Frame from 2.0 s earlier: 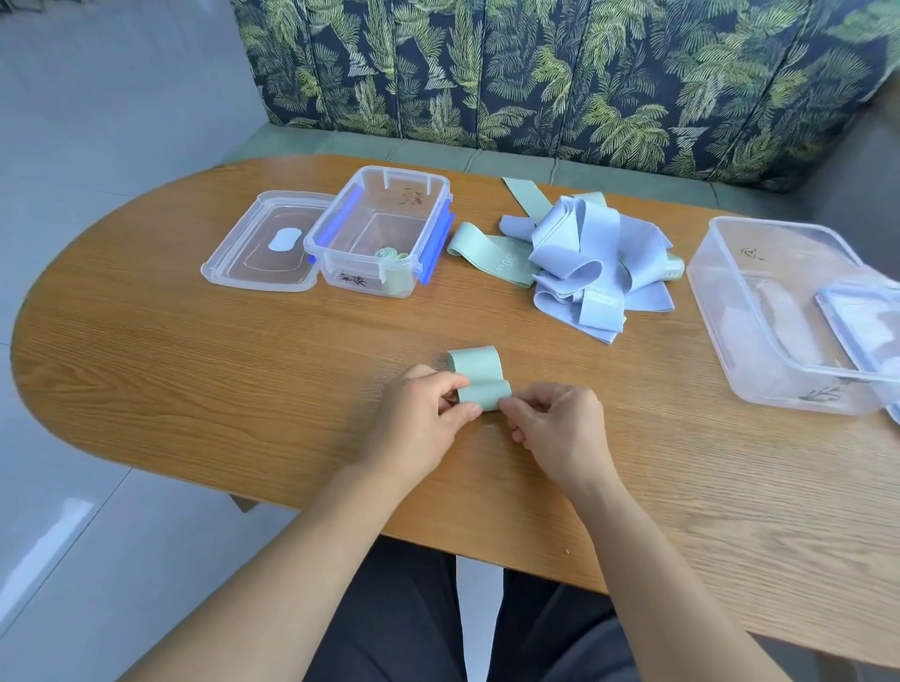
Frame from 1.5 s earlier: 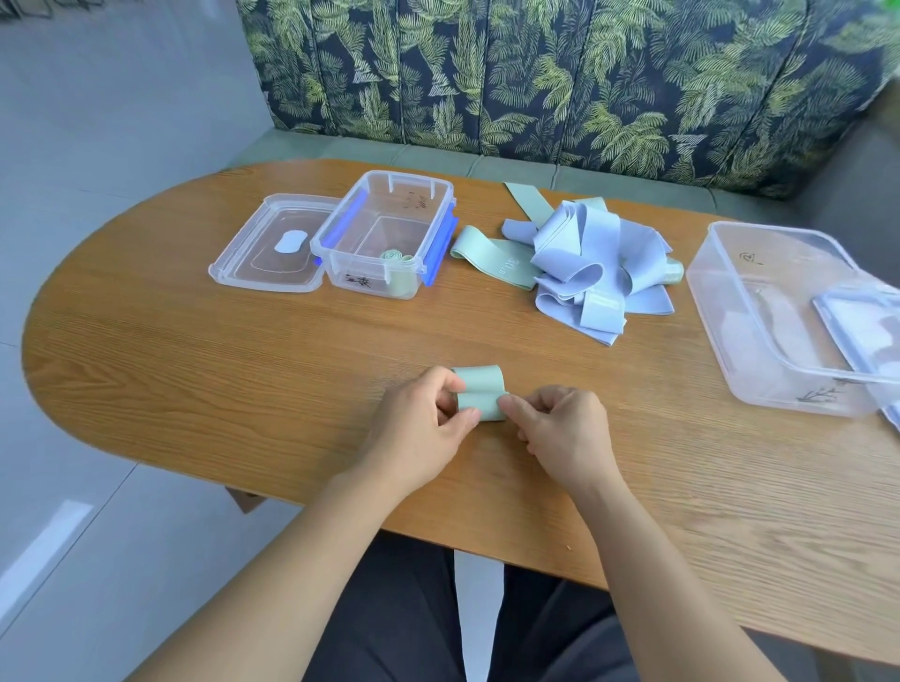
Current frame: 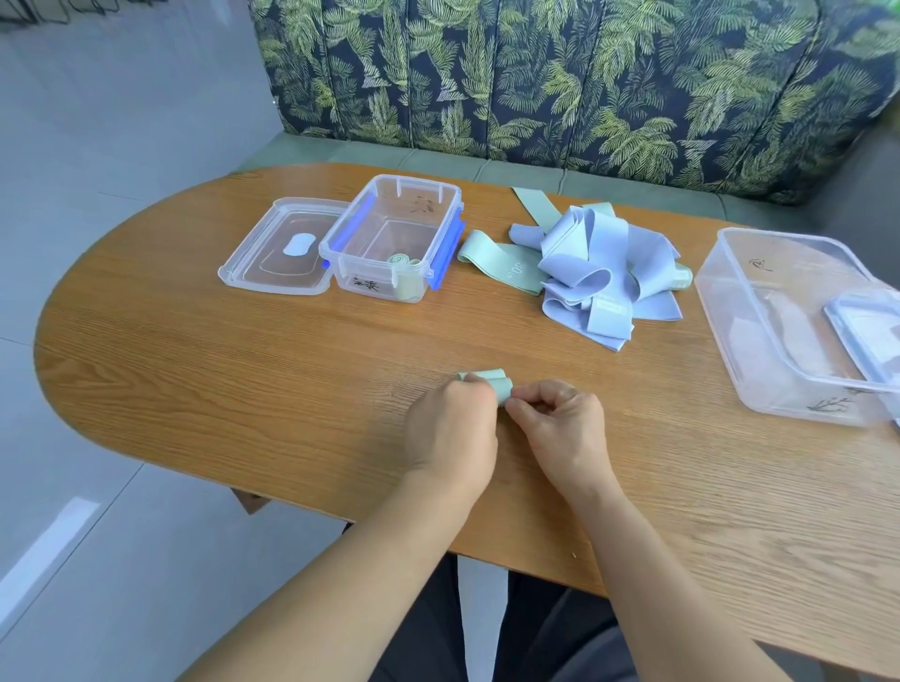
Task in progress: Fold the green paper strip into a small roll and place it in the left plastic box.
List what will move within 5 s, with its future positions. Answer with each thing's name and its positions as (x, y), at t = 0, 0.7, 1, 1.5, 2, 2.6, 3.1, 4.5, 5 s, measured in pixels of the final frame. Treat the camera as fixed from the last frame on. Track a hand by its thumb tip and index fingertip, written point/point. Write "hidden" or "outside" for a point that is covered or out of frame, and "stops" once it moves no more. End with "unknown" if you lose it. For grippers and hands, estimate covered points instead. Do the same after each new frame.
green paper strip: (489, 385) (482, 380) (481, 378) (479, 382) (482, 376) (477, 372) (418, 301) (375, 253) (374, 257)
left hand: (471, 395)/(467, 368) (475, 390)/(477, 362) (474, 387)/(475, 365) (471, 389)/(482, 361) (476, 381)/(485, 349) (473, 384)/(483, 346) (425, 318)/(428, 310) (335, 257)/(328, 233) (340, 260)/(331, 235)
right hand: (509, 402)/(505, 398) (495, 358)/(513, 387) (495, 370)/(499, 359) (492, 383)/(494, 370) (496, 381)/(494, 347) (495, 384)/(477, 363) (456, 314)/(444, 288) (363, 241)/(373, 230) (361, 252)/(376, 243)

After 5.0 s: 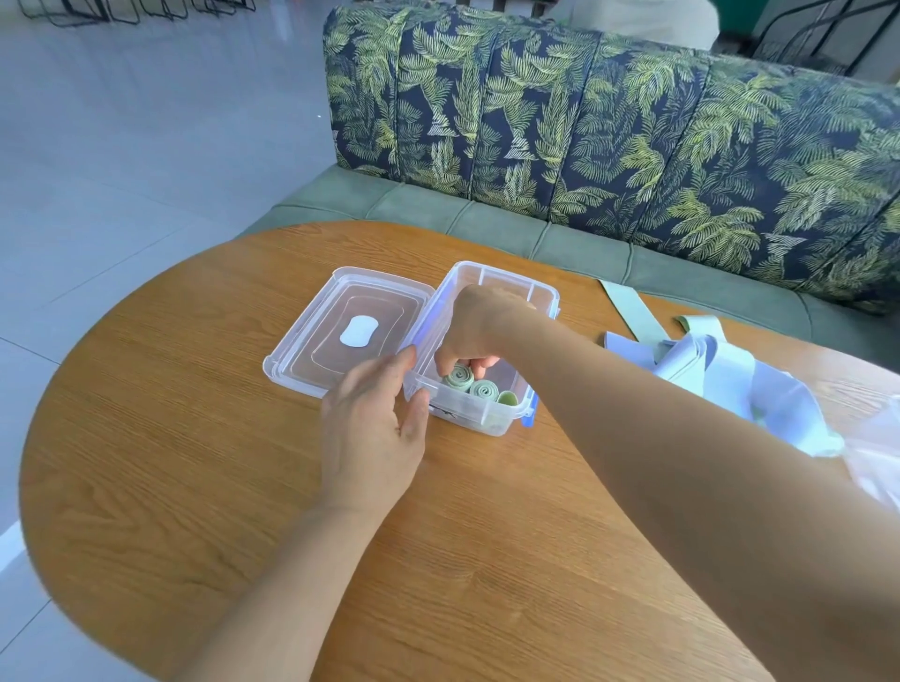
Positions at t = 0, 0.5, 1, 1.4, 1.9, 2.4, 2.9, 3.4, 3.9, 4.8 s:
green paper strip: (458, 377) (460, 382) (465, 382) (464, 384) (465, 384) (469, 385) stops
left hand: (424, 390)/(413, 350) (424, 387)/(415, 353) (422, 387)/(415, 356) (420, 383)/(422, 362) (420, 382)/(425, 365) (419, 378)/(424, 364) (421, 378)/(425, 363) (444, 389)/(455, 375) (455, 387)/(463, 381) (460, 388)/(467, 378)
right hand: (442, 368)/(464, 362) (438, 372)/(463, 366) (441, 372)/(467, 370) (442, 366)/(471, 370) (448, 367)/(481, 371) (442, 367)/(451, 373) (443, 375)/(476, 387) (440, 377)/(465, 379) (481, 381)/(466, 376) (484, 377)/(467, 368)

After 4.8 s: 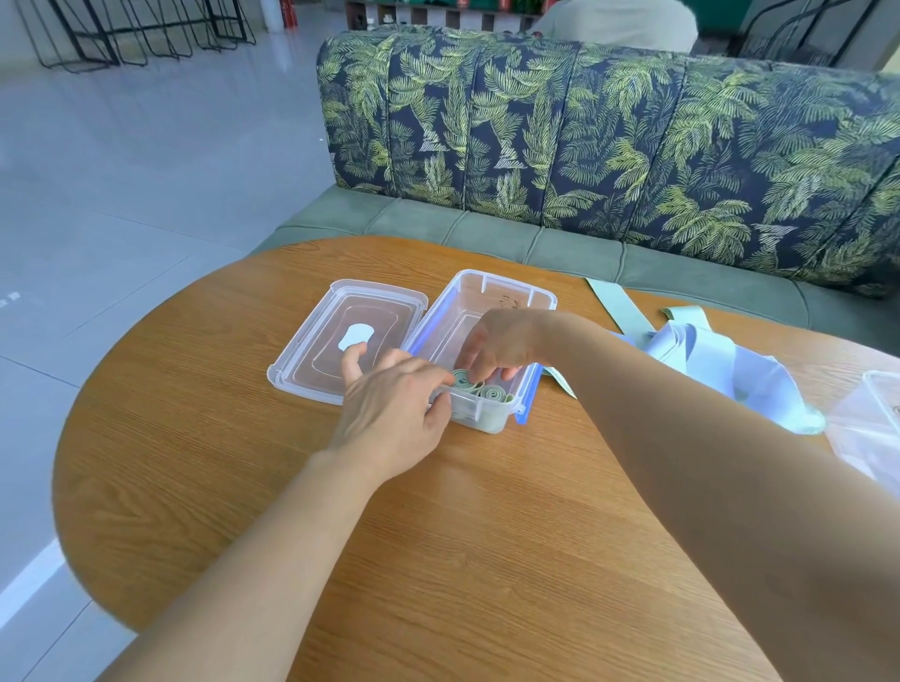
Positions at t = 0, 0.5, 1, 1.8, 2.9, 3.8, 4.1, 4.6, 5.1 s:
green paper strip: (560, 380) (560, 380) (560, 380) (617, 393) (662, 434) (641, 545) (601, 547) (649, 464) (598, 529)
left hand: (446, 383)/(454, 374) (446, 385)/(459, 360) (444, 382)/(464, 355) (593, 542)/(575, 467) (585, 540)/(571, 467) (609, 544)/(627, 549) (593, 537)/(605, 509) (568, 442)/(580, 357) (619, 381)/(631, 387)
right hand: (470, 372)/(456, 366) (475, 363)/(457, 366) (536, 333)/(515, 334) (676, 440)/(658, 437) (687, 466)/(720, 501) (726, 611)/(720, 586) (644, 532)/(656, 438) (640, 507)/(683, 540) (628, 611)/(618, 599)

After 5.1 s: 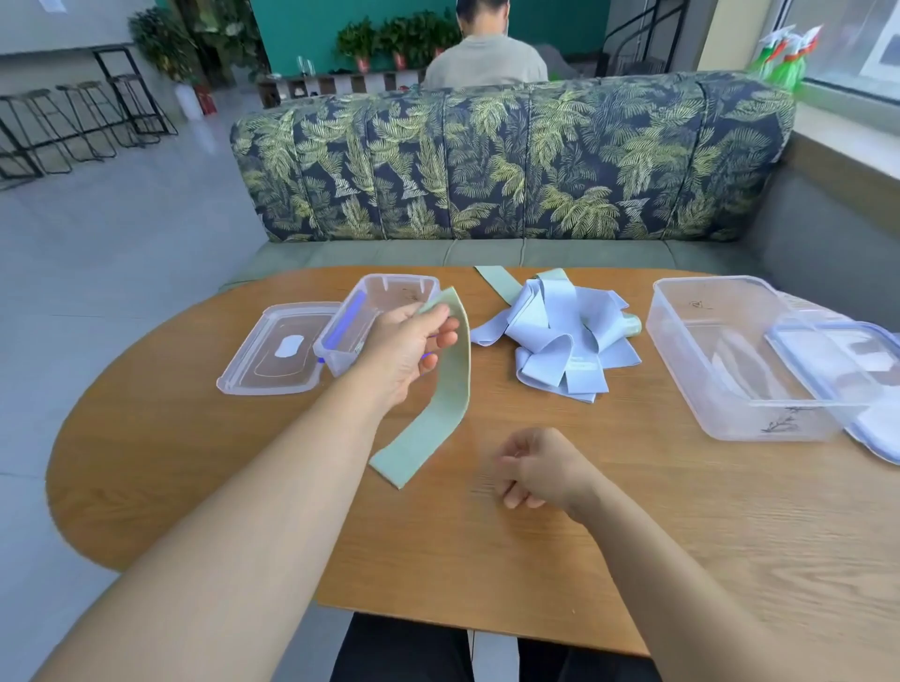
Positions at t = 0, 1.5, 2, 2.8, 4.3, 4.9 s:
green paper strip: (444, 401) (498, 442) stops
left hand: (445, 308)/(451, 308) (460, 399)/(457, 381) (474, 467)/(482, 447) (495, 486)/(490, 448) (508, 544)/(499, 542) (515, 537)/(510, 543)
right hand: (497, 468)/(494, 466) (502, 478)/(500, 465) (523, 472)/(523, 467) (523, 567)/(524, 554) (513, 541)/(530, 539) (522, 541)/(524, 529)

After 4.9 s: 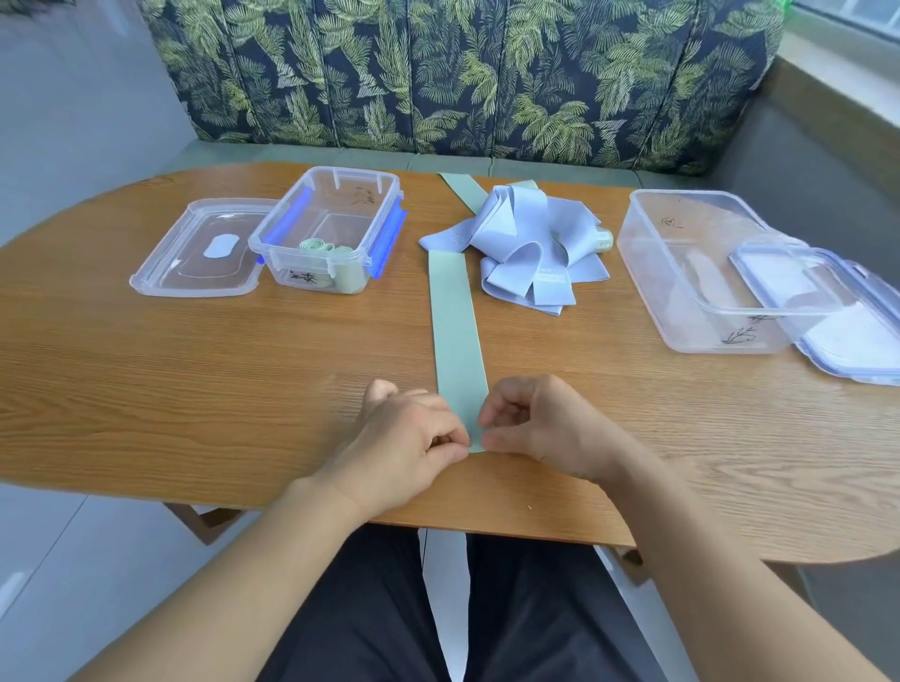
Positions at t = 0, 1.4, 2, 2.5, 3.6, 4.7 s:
green paper strip: (457, 350) (458, 344) (457, 341) (458, 340) (458, 338) (453, 332)
left hand: (473, 440)/(467, 447) (474, 422)/(457, 438) (470, 430)/(457, 439) (470, 418)/(453, 426) (445, 379)/(452, 375) (440, 392)/(446, 393)
right hand: (480, 444)/(483, 433) (479, 437)/(484, 439) (481, 434)/(487, 429) (481, 432)/(476, 424) (474, 414)/(470, 427) (487, 411)/(475, 408)

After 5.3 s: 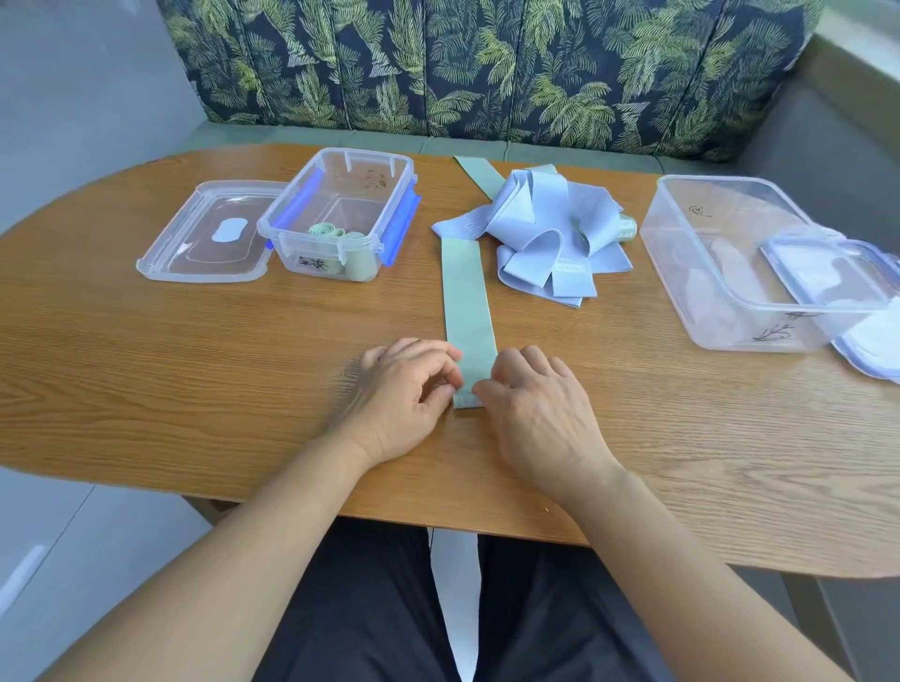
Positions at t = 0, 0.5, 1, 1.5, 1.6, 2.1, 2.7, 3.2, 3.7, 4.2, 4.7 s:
green paper strip: (468, 322) (468, 314) (471, 314) (469, 308) (470, 308) (469, 303) (469, 301) (469, 300) (472, 329) (473, 326) (473, 322)
left hand: (451, 384)/(463, 385) (435, 376)/(455, 374) (463, 362)/(441, 345) (456, 362)/(451, 350) (455, 362)/(454, 347) (445, 358)/(458, 351) (444, 380)/(470, 347) (461, 372)/(462, 359) (459, 409)/(457, 396) (460, 391)/(455, 385) (462, 383)/(464, 371)
right hand: (506, 401)/(499, 412) (495, 386)/(492, 399) (490, 391)/(483, 390) (493, 388)/(485, 385) (493, 387)/(484, 382) (486, 371)/(488, 372) (490, 372)/(484, 363) (490, 367)/(488, 363) (481, 394)/(483, 394) (483, 388)/(487, 392) (485, 373)/(489, 385)

